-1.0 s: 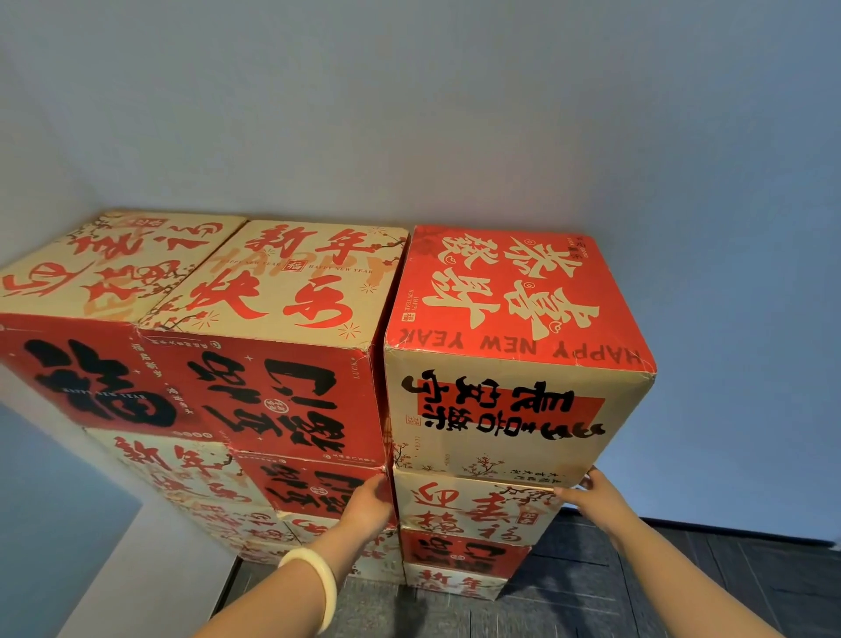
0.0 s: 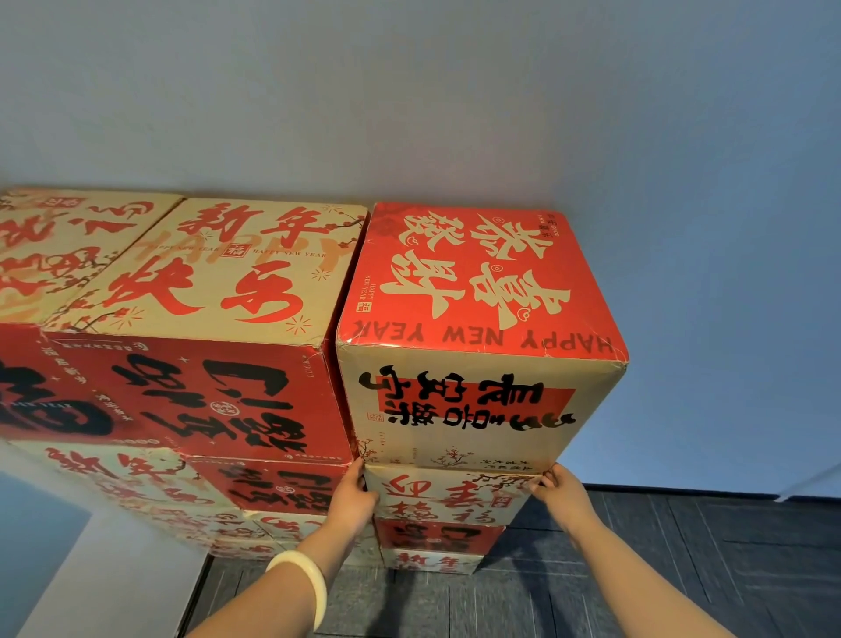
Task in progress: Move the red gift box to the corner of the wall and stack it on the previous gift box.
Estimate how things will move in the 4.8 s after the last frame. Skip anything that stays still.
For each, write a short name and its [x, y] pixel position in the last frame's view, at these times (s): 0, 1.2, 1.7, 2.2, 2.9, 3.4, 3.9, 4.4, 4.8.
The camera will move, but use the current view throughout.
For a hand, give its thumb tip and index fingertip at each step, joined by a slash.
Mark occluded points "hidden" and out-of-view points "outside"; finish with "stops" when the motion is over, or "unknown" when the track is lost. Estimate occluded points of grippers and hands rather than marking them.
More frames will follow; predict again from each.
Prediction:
left hand: [380, 492]/[363, 457] [371, 486]/[373, 453] [371, 481]/[365, 451] [370, 481]/[363, 451] [372, 478]/[370, 453] [369, 481]/[365, 456] [362, 492]/[359, 458] [365, 492]/[372, 463] [364, 485]/[372, 456]
right hand: [529, 488]/[528, 469] [528, 488]/[526, 462] [532, 486]/[527, 462] [532, 486]/[526, 461] [512, 474]/[537, 462] [515, 474]/[538, 462] [517, 474]/[537, 463] [528, 482]/[547, 454] [543, 485]/[542, 455]

